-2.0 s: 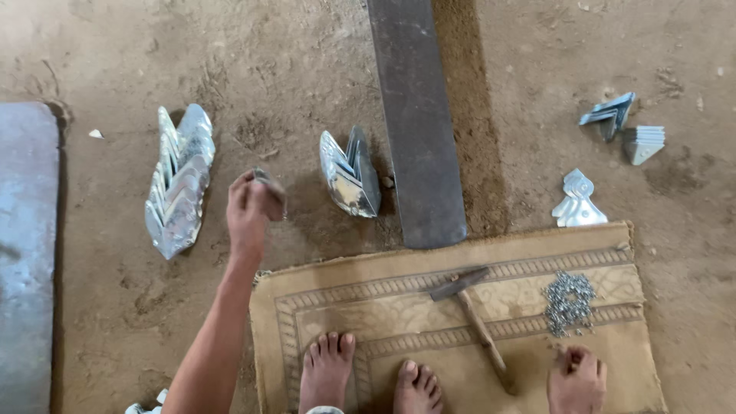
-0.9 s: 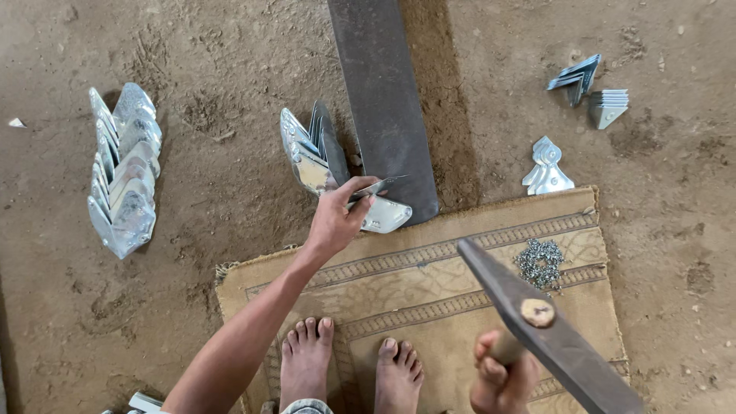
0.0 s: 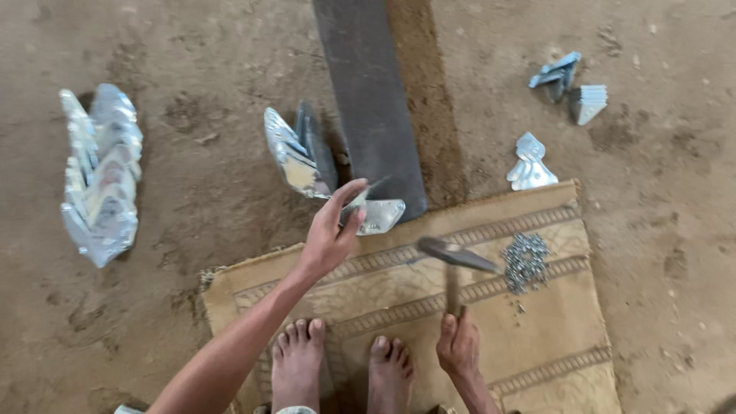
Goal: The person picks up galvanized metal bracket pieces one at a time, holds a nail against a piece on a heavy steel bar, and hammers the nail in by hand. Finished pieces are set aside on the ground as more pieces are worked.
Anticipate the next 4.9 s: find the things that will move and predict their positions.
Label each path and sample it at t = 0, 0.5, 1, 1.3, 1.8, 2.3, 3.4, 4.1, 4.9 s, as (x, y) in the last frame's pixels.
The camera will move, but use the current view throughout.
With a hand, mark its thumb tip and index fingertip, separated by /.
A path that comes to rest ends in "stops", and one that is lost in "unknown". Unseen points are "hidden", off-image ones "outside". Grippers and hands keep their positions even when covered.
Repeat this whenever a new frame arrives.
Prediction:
wooden-handled hammer: (453, 279) (443, 266) (443, 266) (440, 262) (516, 313) (550, 302) (428, 268) (428, 268) (502, 320)
folded metal corner bracket: (374, 210) (383, 213) (379, 199) (391, 198) (392, 194) (395, 193) (363, 220) (358, 175) (384, 199)
left hand: (365, 214)/(360, 184) (373, 251)/(353, 174) (374, 243)/(358, 167) (379, 223)/(368, 159) (388, 226)/(374, 161) (390, 227)/(376, 167) (356, 211)/(344, 185) (347, 175)/(350, 171) (379, 190)/(376, 180)
right hand: (446, 313)/(448, 306) (505, 254)/(507, 250) (402, 234)/(395, 228) (426, 287)/(447, 264) (489, 355)/(473, 340) (496, 336)/(506, 326) (524, 255)/(525, 256) (406, 238)/(410, 233) (470, 334)/(464, 330)

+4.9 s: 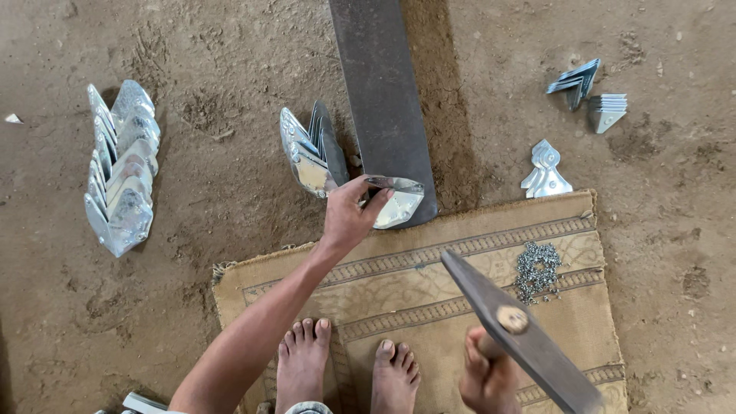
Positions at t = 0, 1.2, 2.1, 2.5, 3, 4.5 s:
wooden-handled hammer: (506, 330) (449, 275) (419, 300) stops
short stack of nested metal brackets: (313, 149) (313, 149) (307, 143) (324, 163) (324, 184) outside
left hand: (389, 192)/(387, 182) (391, 191)/(386, 184) (348, 204)/(343, 176) (350, 138)/(315, 157) (339, 194)/(318, 175) (171, 173)/(132, 146)
right hand: (475, 342)/(470, 337) (453, 312)/(461, 303) (475, 251)/(473, 240) outside outside outside

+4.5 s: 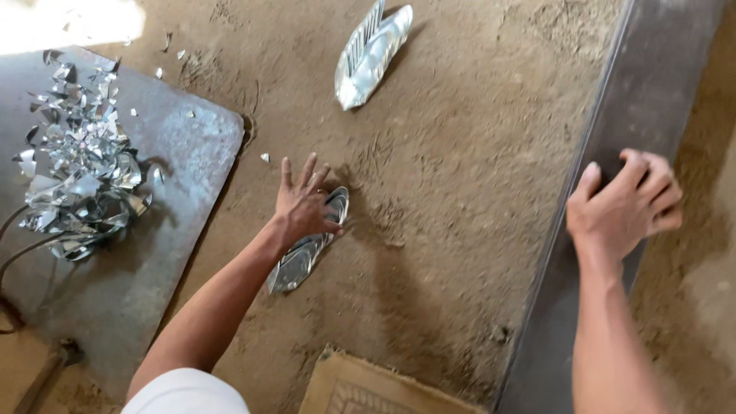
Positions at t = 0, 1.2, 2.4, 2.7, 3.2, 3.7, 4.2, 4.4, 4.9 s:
folded metal corner bracket: hidden (347, 288) (407, 307) (502, 394) (501, 398) (504, 399) (505, 400) (503, 406) outside
long stack of nested metal brackets: (308, 244) (387, 337) stops
left hand: (337, 237)/(322, 198) (363, 299)/(337, 269) (393, 306)/(401, 278) (496, 386)/(509, 366) (491, 386)/(508, 370) (494, 379)/(513, 369) (494, 390)/(511, 360) outside/(485, 372) outside/(550, 387)
right hand: (596, 185)/(619, 172) outside outside outside outside outside outside outside outside

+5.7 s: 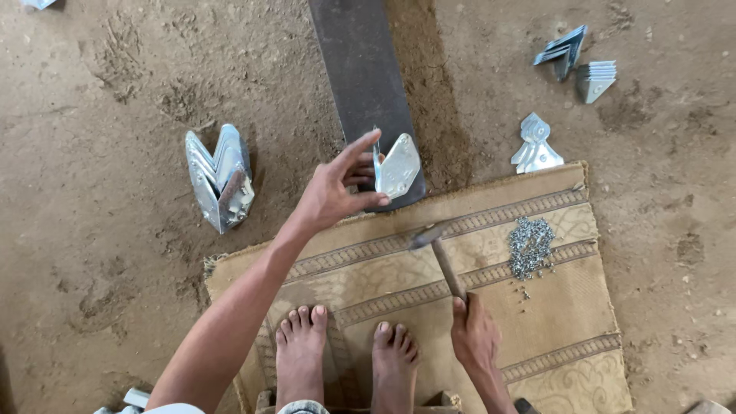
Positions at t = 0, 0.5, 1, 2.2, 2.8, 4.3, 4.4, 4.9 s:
wooden-handled hammer: (445, 265) (450, 224) (451, 227) (422, 239) (445, 268) (439, 275) stops
folded metal corner bracket: (394, 169) (397, 169) (394, 167) (377, 172) (378, 172) (297, 92) (287, 91) (289, 92)
left hand: (386, 204)/(376, 130) (389, 207)/(387, 138) (388, 206)/(377, 143) (373, 164)/(370, 159) (373, 163)/(370, 157) (296, 79)/(287, 92) (277, 105)/(271, 94) (214, 194)/(211, 193)
right hand: (458, 299)/(465, 298) (459, 276)/(461, 275) (449, 270)/(454, 264) (408, 236)/(409, 229) (450, 302)/(459, 299) (527, 244)/(540, 243) (531, 247)/(535, 250) (548, 257)/(546, 263)

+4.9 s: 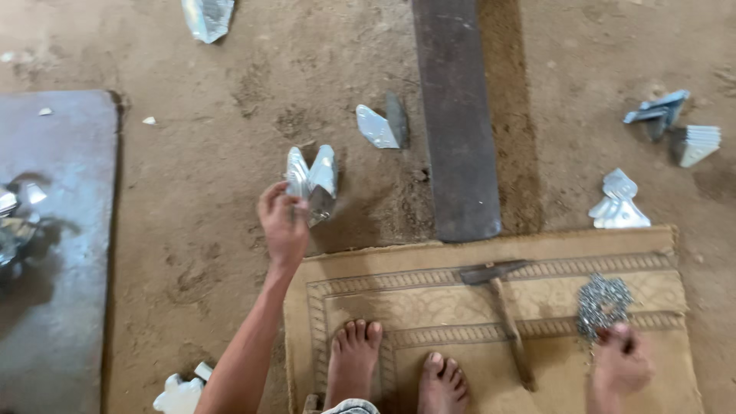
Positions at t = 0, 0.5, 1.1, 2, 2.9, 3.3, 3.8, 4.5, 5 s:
wooden-handled hammer: (505, 308) (505, 308) (564, 330) (498, 304) (509, 319) (511, 303) (570, 322) (529, 290) (496, 319)
folded metal corner bracket: (294, 207) (445, 213) (446, 217) (452, 217) (466, 207) (471, 210) (472, 210) (472, 209) (434, 227)
left hand: (302, 202)/(299, 200) (439, 206)/(442, 188) (436, 210)/(442, 193) (446, 252)/(434, 197) (450, 228)/(443, 167) (458, 241)/(459, 179) (460, 239)/(462, 179) (457, 244)/(461, 185) (421, 229)/(415, 217)
right hand: (620, 322)/(617, 328) (473, 265)/(480, 263) (531, 352)/(528, 341) (531, 333)/(538, 338) (477, 262)/(492, 251) (513, 364)/(519, 359) (548, 360)/(553, 352) (513, 321)/(516, 318) (583, 347)/(586, 344)

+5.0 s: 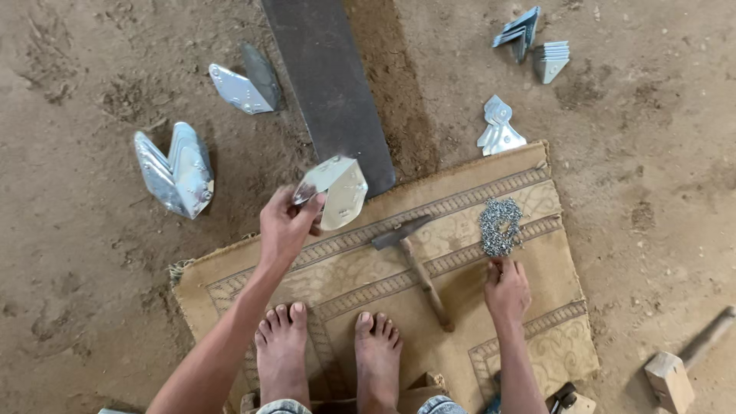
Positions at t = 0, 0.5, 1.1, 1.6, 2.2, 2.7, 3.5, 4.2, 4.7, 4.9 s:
wooden-handled hammer: (415, 262) (415, 262) (418, 255) (459, 254) (491, 280) (397, 256) stops
folded metal corner bracket: (333, 192) (350, 192) (346, 166) (350, 174) (347, 163) (247, 82) stops
folded metal corner bracket: hidden hidden hidden hidden hidden hidden (197, 170) (156, 169) (159, 179) (129, 159)
left hand: (320, 197)/(311, 185) (343, 182)/(342, 169) (340, 159)/(340, 160) (346, 162)/(340, 156) (343, 151)/(333, 146) (238, 72)/(249, 99) (212, 192)/(188, 174) (106, 192)/(130, 147) (200, 188)/(146, 167) (132, 165)/(104, 156)
right hand: (492, 264)/(495, 261) (458, 252)/(462, 253) (427, 285)/(442, 280) (445, 284)/(447, 274) (440, 264)/(447, 260) (477, 246)/(492, 239) (509, 253)/(513, 253) (502, 268)/(501, 264) (488, 264)/(488, 258) (430, 247)/(429, 240)

